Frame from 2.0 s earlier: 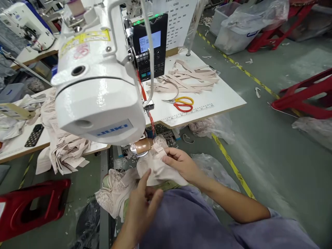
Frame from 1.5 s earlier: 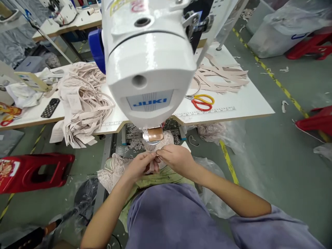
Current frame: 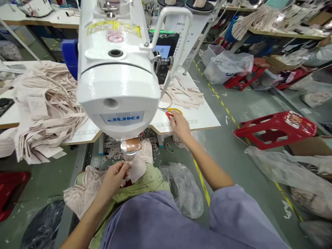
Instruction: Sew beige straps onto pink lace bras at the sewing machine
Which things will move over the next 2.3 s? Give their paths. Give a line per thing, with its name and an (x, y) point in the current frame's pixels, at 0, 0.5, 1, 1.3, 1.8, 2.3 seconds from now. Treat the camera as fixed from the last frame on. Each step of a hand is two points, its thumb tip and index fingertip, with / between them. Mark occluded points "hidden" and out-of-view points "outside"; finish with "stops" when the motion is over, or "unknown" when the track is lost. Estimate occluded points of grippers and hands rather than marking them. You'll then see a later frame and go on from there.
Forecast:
red and yellow scissors: (171, 113) (165, 158) (144, 178) (151, 181) (138, 180) (161, 161)
pink lace bra: (140, 160) (130, 165) (131, 166) (128, 165) (128, 164) (126, 166)
left hand: (131, 162)/(127, 174) (123, 164)/(126, 170) (126, 168)/(129, 176) (121, 167)/(121, 177) (122, 166)/(123, 176) (119, 166)/(123, 173)
right hand: (172, 120)/(168, 116) (171, 162)/(167, 153) (152, 180)/(146, 172) (159, 183)/(153, 173) (146, 182)/(140, 172) (163, 161)/(160, 152)

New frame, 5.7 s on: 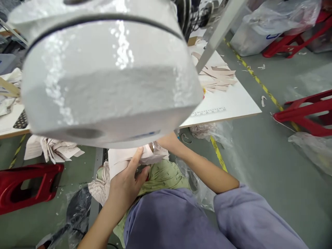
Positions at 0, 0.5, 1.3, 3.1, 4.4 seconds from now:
pink lace bra: (136, 156) (139, 154) (138, 153) (161, 166) (154, 152)
left hand: (146, 168)/(139, 147) (146, 166)/(141, 147) (146, 165)/(129, 143) (110, 184)/(107, 184) (93, 190)/(89, 193)
right hand: (146, 125)/(144, 122) (156, 127)/(154, 124) (158, 130)/(155, 127) (193, 158)/(189, 162) (184, 153)/(185, 150)

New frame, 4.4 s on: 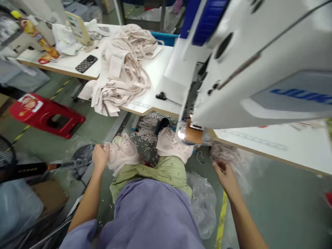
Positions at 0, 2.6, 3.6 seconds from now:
pink lace bra: (174, 145) (173, 163) (186, 149)
left hand: (110, 146)/(105, 146) (187, 156)/(197, 153) (225, 162)/(223, 172)

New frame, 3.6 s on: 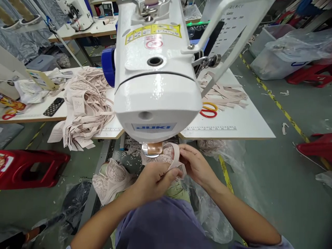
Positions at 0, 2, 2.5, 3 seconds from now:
pink lace bra: (167, 159) (156, 179) (157, 178) (156, 176)
left hand: (178, 171)/(183, 179) (154, 152)/(160, 149) stops

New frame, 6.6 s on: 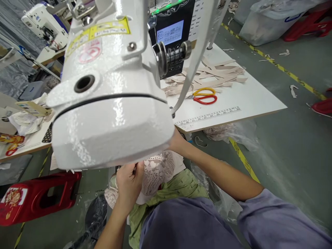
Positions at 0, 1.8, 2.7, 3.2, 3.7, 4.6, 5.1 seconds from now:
pink lace bra: (157, 173) (166, 176) (162, 176) (165, 171) (162, 175) (163, 189) (162, 187)
beige strap: hidden (198, 159) (170, 181) (158, 192) (155, 188) (157, 179) (167, 179)
left hand: (140, 162)/(143, 156) (129, 170)/(130, 167) (157, 188)/(160, 187) (153, 196)/(158, 197) (151, 187)/(151, 194) (151, 187)/(155, 185) (153, 187)/(157, 187)
right hand: (152, 134)/(150, 133) (216, 132)/(221, 136) (163, 181)/(164, 182) (163, 205)/(162, 208) (159, 192)/(158, 199) (163, 175)/(160, 179) (160, 183)/(162, 189)

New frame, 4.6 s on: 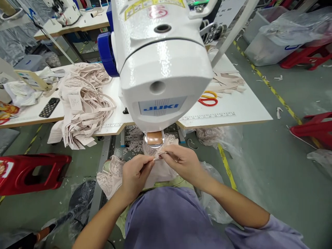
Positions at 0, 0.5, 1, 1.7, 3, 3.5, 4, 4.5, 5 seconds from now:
pink lace bra: (162, 165) (162, 162) (161, 162) (164, 154) (167, 145) (167, 146) (170, 145) (169, 145) (164, 145)
beige strap: (158, 156) (167, 156) (164, 158) (161, 137) hidden hidden hidden hidden hidden
left hand: (152, 161)/(156, 160) (154, 161)/(157, 161) (155, 158)/(154, 164) (141, 147)/(151, 141) (148, 146)/(153, 137) (149, 144)/(153, 140) (150, 144)/(154, 139) (150, 145)/(153, 137) (145, 146)/(143, 145)
right hand: (163, 154)/(160, 157) (161, 158)/(161, 164) (160, 160)/(158, 161) (159, 137)/(158, 143) unknown

